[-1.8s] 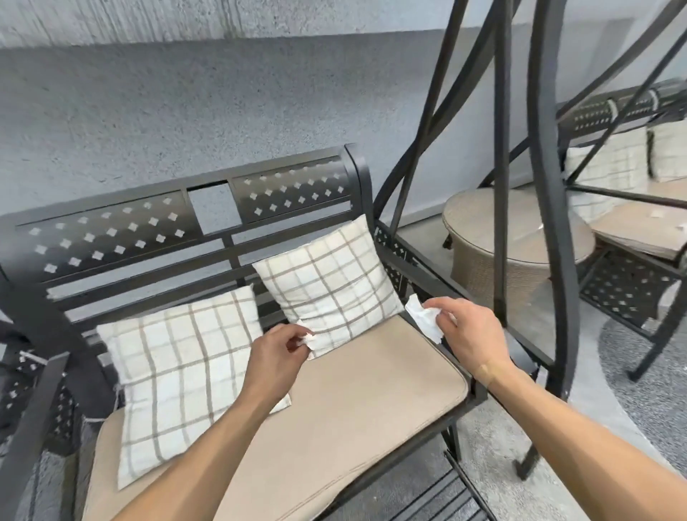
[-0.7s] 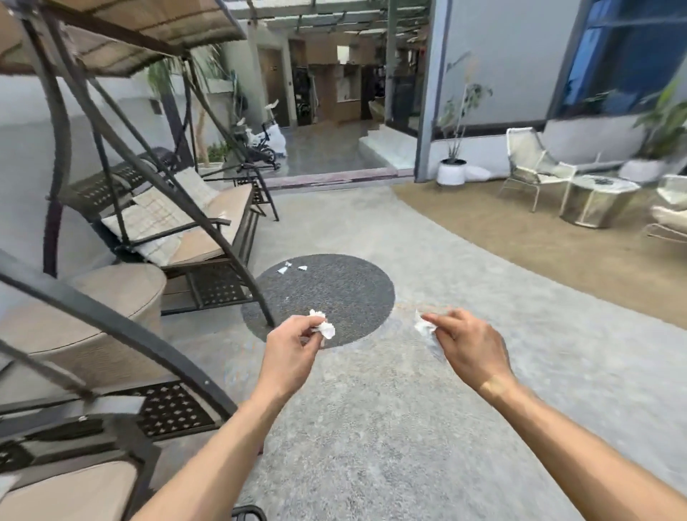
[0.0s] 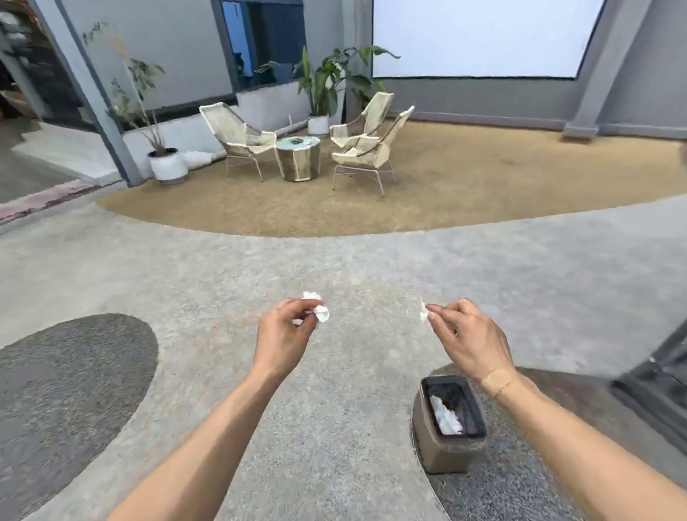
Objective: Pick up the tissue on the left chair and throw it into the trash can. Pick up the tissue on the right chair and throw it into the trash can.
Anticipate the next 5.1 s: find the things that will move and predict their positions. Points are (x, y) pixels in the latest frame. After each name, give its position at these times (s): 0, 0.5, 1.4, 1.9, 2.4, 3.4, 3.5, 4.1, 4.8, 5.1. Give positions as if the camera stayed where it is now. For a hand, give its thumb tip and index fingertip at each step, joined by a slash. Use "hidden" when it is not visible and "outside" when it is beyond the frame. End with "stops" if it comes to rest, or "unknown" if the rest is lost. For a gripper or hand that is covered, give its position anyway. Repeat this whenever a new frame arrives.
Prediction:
small crumpled white tissue: (318, 309) (436, 267) (480, 305) (451, 365) (445, 389) hidden hidden hidden hidden hidden
large crumpled white tissue: (425, 313) (504, 281) (516, 328) (468, 391) (449, 420) (456, 320) (456, 320) hidden hidden hidden
left hand: (320, 315)/(330, 305) (429, 271)/(436, 263) (477, 308)/(479, 301) (446, 366)/(448, 363) (440, 392)/(443, 392) (421, 257)/(405, 241) (405, 247)/(385, 231) (218, 285)/(167, 273) (2, 346)/outside outside
right hand: (436, 315)/(431, 305) (509, 295)/(508, 284) (519, 335)/(519, 329) (474, 387)/(475, 384) (456, 411)/(460, 408) (440, 245)/(439, 235) (428, 233)/(423, 220) (269, 247)/(250, 227) (62, 293)/(43, 271) (18, 278)/outside

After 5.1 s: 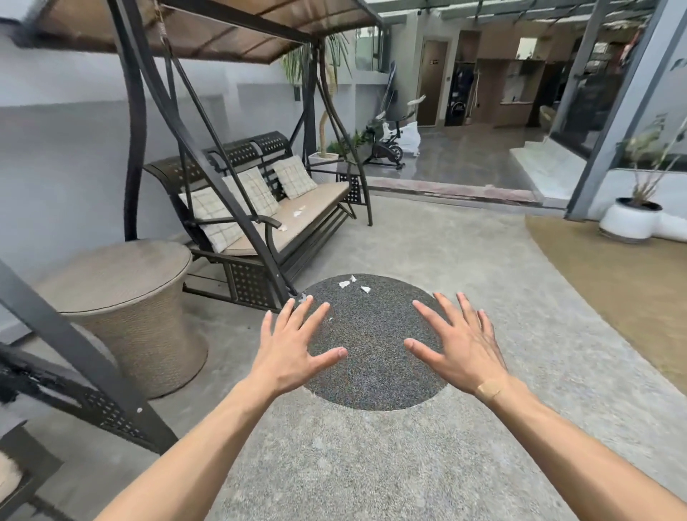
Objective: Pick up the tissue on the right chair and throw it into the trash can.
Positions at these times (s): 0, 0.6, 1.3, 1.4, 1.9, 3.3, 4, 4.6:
left hand: (344, 349)/(327, 300) (361, 248)/(344, 227) (345, 198)/(334, 189) (345, 194)/(334, 186) (350, 175)/(337, 173) (294, 174)/(284, 176) (286, 213)/(277, 213) (284, 230)/(284, 230)
right hand: (410, 341)/(418, 300) (406, 243)/(409, 228) (370, 197)/(373, 188) (369, 193)/(373, 185) (371, 174)/(370, 170) (308, 169)/(305, 167) (300, 198)/(297, 198) (297, 216)/(296, 217)

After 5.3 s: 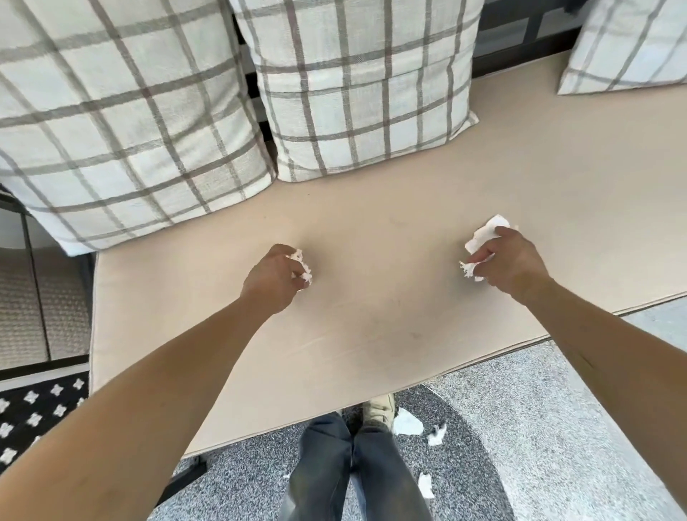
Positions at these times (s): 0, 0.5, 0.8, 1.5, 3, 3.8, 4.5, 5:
crumpled white tissue scrap: (306, 277) (301, 278) (278, 273) outside hidden hidden hidden hidden
crumpled white tissue scrap: (299, 261) (302, 274) (282, 273) outside hidden hidden hidden hidden
crumpled white tissue piece: (471, 269) (483, 258) (478, 251) outside hidden hidden hidden hidden
crumpled white tissue piece: (487, 233) (486, 235) (477, 231) outside hidden hidden hidden hidden
left hand: (304, 280)/(309, 282) (302, 278)/(309, 281) (280, 275)/(285, 264) outside unknown
right hand: (471, 273)/(470, 266) (489, 255)/(484, 252) (478, 248)/(474, 240) unknown

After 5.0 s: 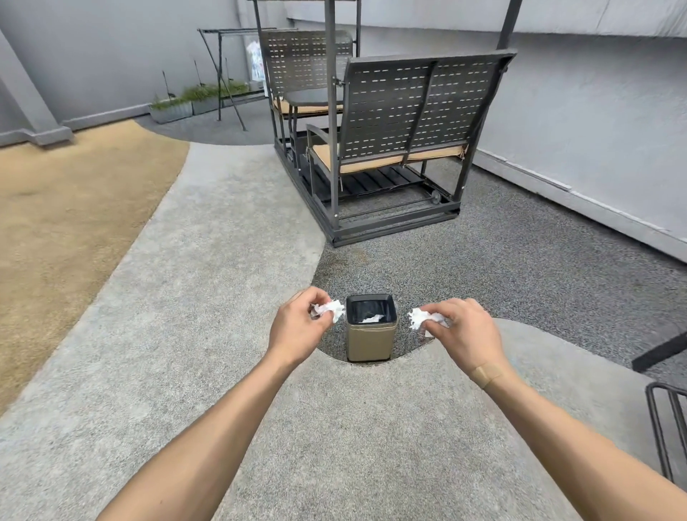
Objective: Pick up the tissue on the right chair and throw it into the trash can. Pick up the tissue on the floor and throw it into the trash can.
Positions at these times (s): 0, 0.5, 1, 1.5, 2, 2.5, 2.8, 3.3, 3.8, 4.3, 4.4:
crumpled white tissue scrap: (330, 309) (334, 226) (341, 206) (352, 250) (358, 299) (362, 297) hidden hidden hidden hidden hidden
crumpled white tissue scrap: (334, 309) (337, 226) (343, 206) (353, 250) (359, 299) (363, 297) hidden hidden hidden hidden hidden
crumpled white tissue piece: (422, 318) (389, 235) (378, 217) (384, 259) (379, 305) (381, 300) hidden hidden hidden hidden hidden
crumpled white tissue piece: (427, 318) (395, 245) (384, 229) (386, 270) (381, 314) (382, 308) (382, 308) (382, 308) hidden hidden hidden
left hand: (335, 307)/(335, 300) (337, 229)/(337, 221) (341, 208)/(343, 201) (349, 253)/(351, 247) (356, 299)/(358, 296) (360, 297)/(360, 294) (374, 260)/(374, 256) (395, 192)/(402, 180) (449, 187)/(479, 171) (521, 351)/(619, 356) (526, 437)/(661, 467)
right hand: (422, 312)/(420, 302) (388, 236)/(387, 230) (378, 219)/(377, 213) (389, 262)/(384, 258) (381, 305)/(379, 302) (383, 301)/(384, 296) (394, 264)/(398, 256) (409, 199)/(425, 191) (465, 217)/(501, 207) (503, 437)/(624, 515) outside

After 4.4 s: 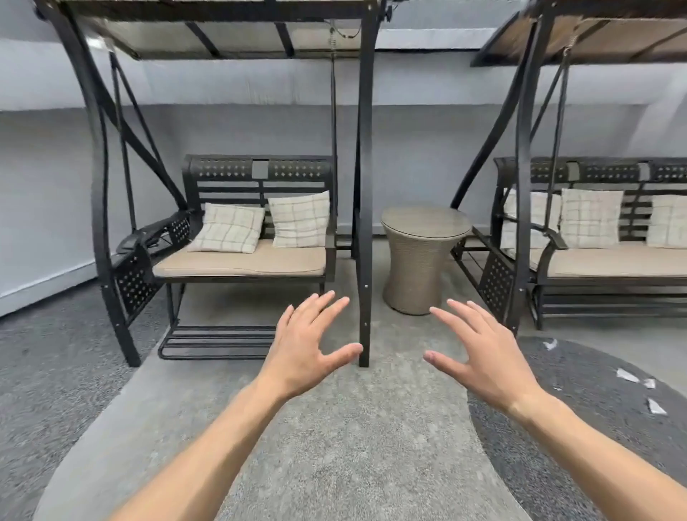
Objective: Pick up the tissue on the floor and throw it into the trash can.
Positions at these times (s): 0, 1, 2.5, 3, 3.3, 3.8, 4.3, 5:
narrow white tissue scrap: (551, 345) (551, 345) (551, 345) (551, 345) (551, 345) (551, 345) (551, 345) (572, 348)
left hand: (372, 344)/(359, 295) (587, 283)/(579, 262) outside (682, 241)/(674, 233) (673, 249)/(663, 243) (625, 315)/(613, 310) (558, 351)/(554, 339) (573, 349)/(578, 349)
right hand: (441, 353)/(446, 306) (651, 305)/(674, 288) outside outside outside (669, 324)/(680, 323) (641, 389)/(650, 383) (647, 392)/(645, 391)

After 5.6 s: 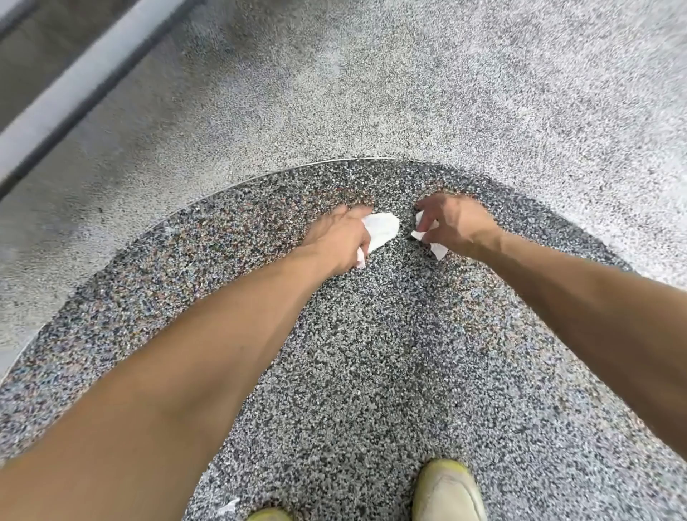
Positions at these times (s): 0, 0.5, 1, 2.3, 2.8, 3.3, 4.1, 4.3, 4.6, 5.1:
flat wide white tissue piece: (381, 228) (354, 244) hidden hidden hidden hidden hidden hidden hidden hidden
small twisted white tissue scrap: (422, 222) (442, 227) hidden hidden hidden hidden hidden hidden hidden hidden
left hand: (350, 260)/(368, 244) (343, 254)/(362, 228) unknown
right hand: (424, 234)/(416, 220) (440, 232)/(430, 219) unknown

